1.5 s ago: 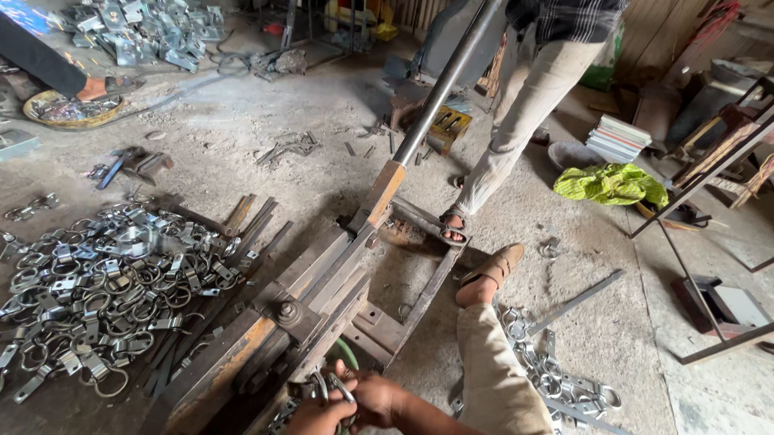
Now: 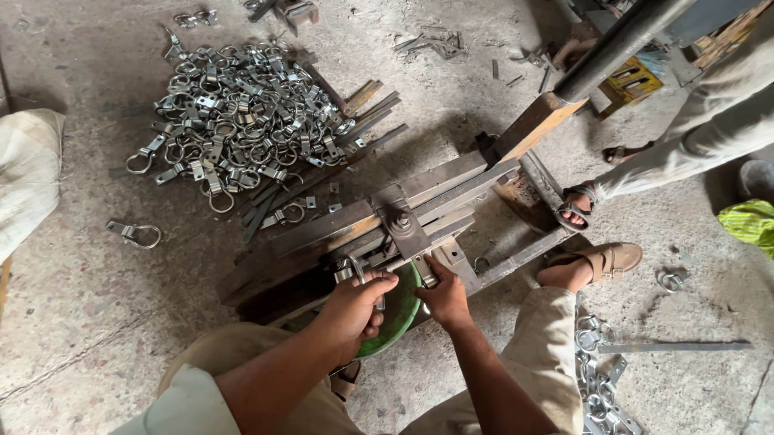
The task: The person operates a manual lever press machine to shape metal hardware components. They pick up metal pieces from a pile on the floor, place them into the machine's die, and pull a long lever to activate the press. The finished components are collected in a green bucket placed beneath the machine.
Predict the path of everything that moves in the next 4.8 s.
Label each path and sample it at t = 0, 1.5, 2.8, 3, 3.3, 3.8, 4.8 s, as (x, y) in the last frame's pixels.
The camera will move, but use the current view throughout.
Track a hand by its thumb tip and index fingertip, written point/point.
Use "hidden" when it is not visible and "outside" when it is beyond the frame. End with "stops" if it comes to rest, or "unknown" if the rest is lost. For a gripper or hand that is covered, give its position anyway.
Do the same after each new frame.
metal ring bracket: (426, 273) (424, 260) (446, 311) (488, 211) outside hidden hidden
metal ring bracket: hidden hidden hidden hidden hidden (406, 325) (426, 275)
handful of metal ring brackets: (359, 277) (357, 272) (357, 294) (356, 294) (358, 290) (368, 300) (340, 277)
left hand: (392, 280)/(390, 284) (381, 278)/(378, 299) (383, 305)/(361, 302) (385, 303)/(362, 301) (379, 307)/(364, 299) (392, 340)/(389, 336) (378, 286)/(367, 285)
right hand: (416, 292)/(426, 254) (414, 268)/(430, 243) (458, 295)/(455, 300) (514, 240)/(493, 220) (432, 274)/(430, 262) (413, 298)/(401, 290) (415, 293)/(427, 252)

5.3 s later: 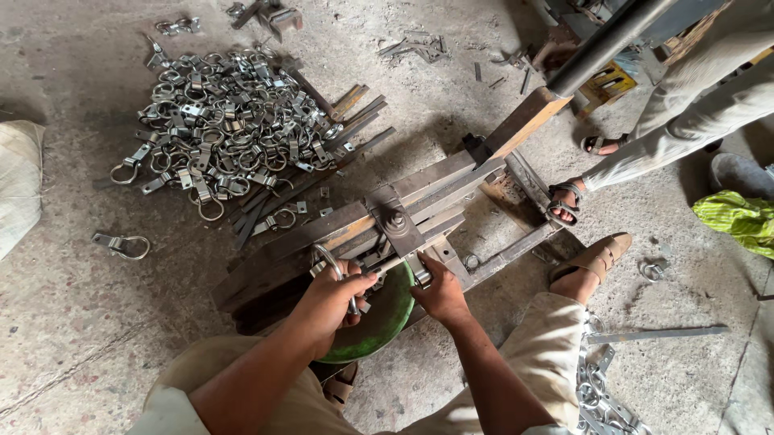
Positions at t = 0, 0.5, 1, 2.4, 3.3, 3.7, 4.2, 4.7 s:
metal ring bracket: (420, 272) (433, 266) (421, 257) (414, 254) (498, 236) hidden hidden hidden
metal ring bracket: hidden hidden hidden hidden hidden hidden (409, 302) (432, 252)
handful of metal ring brackets: (336, 272) (332, 271) (335, 270) (374, 313) (382, 327) (388, 302) (369, 323) (379, 310)
left hand: (371, 277)/(359, 279) (372, 279)/(359, 284) (376, 279)/(362, 285) (383, 341)/(367, 343) (388, 342)/(383, 331) (400, 331)/(391, 323) (387, 338)/(386, 314) (400, 320)/(385, 298)
right hand: (411, 289)/(422, 251) (423, 282)/(435, 259) (412, 269)/(428, 246) (405, 269)/(419, 244) (519, 251)/(512, 231) (401, 279)/(380, 307) (412, 285)/(414, 294) (416, 275)/(441, 252)

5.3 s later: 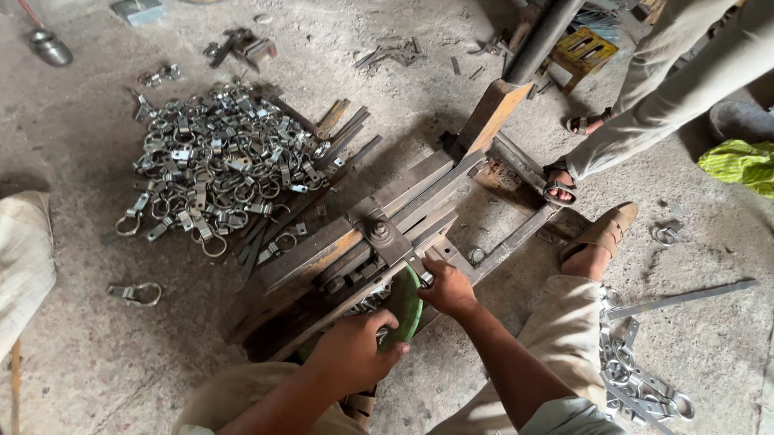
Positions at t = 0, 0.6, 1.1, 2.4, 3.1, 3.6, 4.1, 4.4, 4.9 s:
metal ring bracket: (422, 273) (418, 275) (426, 282) (410, 264) (407, 263) (476, 296) (264, 82) hidden hidden
handful of metal ring brackets: (381, 335) (381, 337) (373, 337) (374, 336) (364, 321) (363, 317) (372, 306) (393, 329) hidden
left hand: (405, 349)/(391, 329) (404, 350)/(391, 328) (398, 347)/(384, 326) (392, 352)/(382, 331) (368, 328)/(374, 313) (361, 321)/(371, 305) (371, 308)/(376, 292) (399, 330)/(407, 323) (394, 324)/(402, 311)
right hand: (420, 295)/(426, 261) (415, 297)/(422, 261) (418, 298)/(430, 269) (400, 277)/(412, 258) (395, 275)/(410, 248) (463, 286)/(464, 291) (419, 258)/(430, 239) (391, 296)/(377, 303) (427, 274)/(421, 272)

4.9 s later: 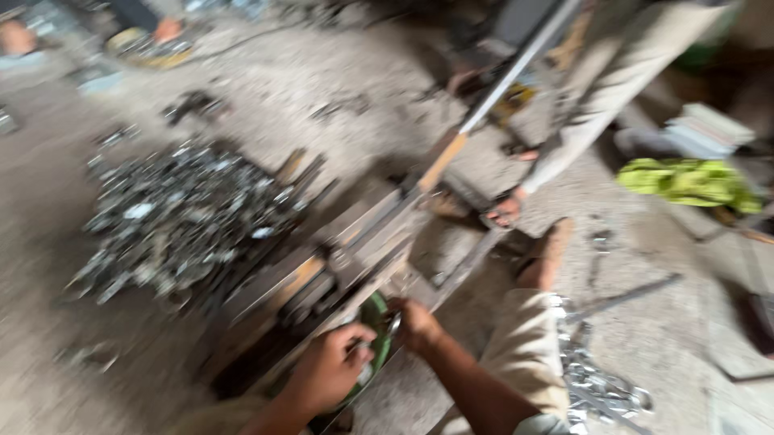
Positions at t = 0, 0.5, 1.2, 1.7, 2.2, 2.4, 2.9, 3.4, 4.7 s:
metal ring bracket: (394, 321) (388, 281) (375, 303) (374, 303) (382, 295) (394, 276) (389, 271) (370, 293) (412, 346)
right hand: (391, 306)/(386, 305) (391, 307)/(400, 279) (377, 323)/(378, 297) (375, 319)/(376, 290) (383, 317)/(392, 296) (395, 300)/(404, 284) (390, 292)/(401, 273) (363, 306)/(375, 284) (407, 321)/(413, 325)

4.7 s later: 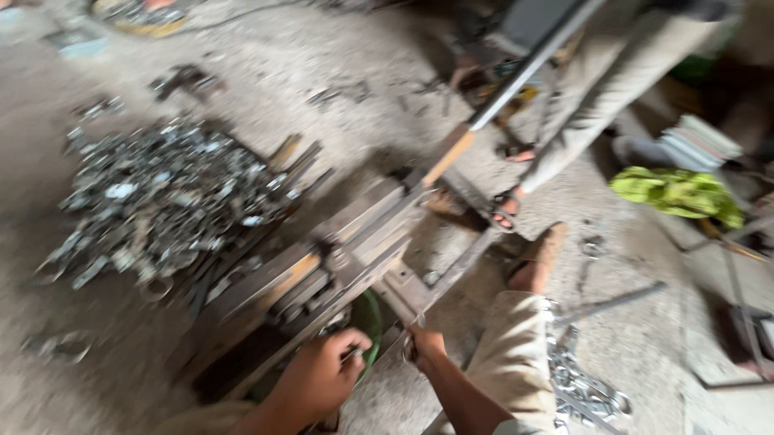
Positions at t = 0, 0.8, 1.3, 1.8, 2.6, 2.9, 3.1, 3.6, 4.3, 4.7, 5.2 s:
metal ring bracket: (411, 347) hidden hidden (53, 219) stops
metal ring bracket: (351, 354) (361, 339) (396, 294) (399, 269) (383, 300) (380, 302) (380, 300) (382, 296) (391, 271) (377, 288) (370, 291)
left hand: (361, 359)/(367, 346) (390, 377)/(392, 363) (385, 394)/(391, 371) outside/(377, 403) (382, 431)/(388, 392) (295, 289)/(253, 252) (294, 302)/(258, 267) (295, 306)/(253, 268) (294, 307)/(255, 274) stops
right hand: (407, 320)/(411, 324) (362, 330)/(354, 332) (379, 313)/(390, 291) (397, 298)/(411, 273) (376, 319)/(385, 290) (375, 322)/(382, 291) (376, 321)/(383, 296) (378, 315)/(386, 286) (387, 295)/(401, 271) (367, 302)/(380, 275) (359, 304)/(370, 287)

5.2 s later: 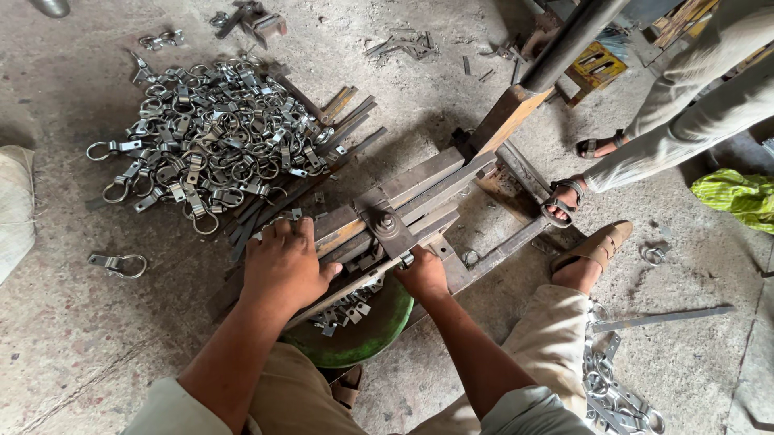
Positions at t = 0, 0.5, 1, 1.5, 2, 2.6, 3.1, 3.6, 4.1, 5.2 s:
metal ring bracket: (406, 259) (410, 253) (407, 258) (484, 291) (256, 101) hidden hidden hidden hidden hidden
bunch of metal ring brackets: hidden hidden hidden hidden hidden hidden (508, 418) (496, 418) (506, 423) (523, 413)
left hand: (336, 268)/(302, 230) (339, 263)/(307, 227) (338, 263)/(307, 217) (333, 261)/(298, 221) (340, 260)/(305, 206) (413, 318)/(415, 278) (470, 360)/(470, 339) (471, 357)/(467, 339) (452, 348)/(445, 333) (454, 349)/(444, 338)
right hand: (394, 270)/(407, 254) (398, 264)/(411, 244) (395, 272)/(412, 244) (473, 280)/(475, 284) (478, 287)/(472, 269) (626, 419)/(625, 416) (508, 434)/(511, 423) outside/(498, 423) outside/(512, 426) outside

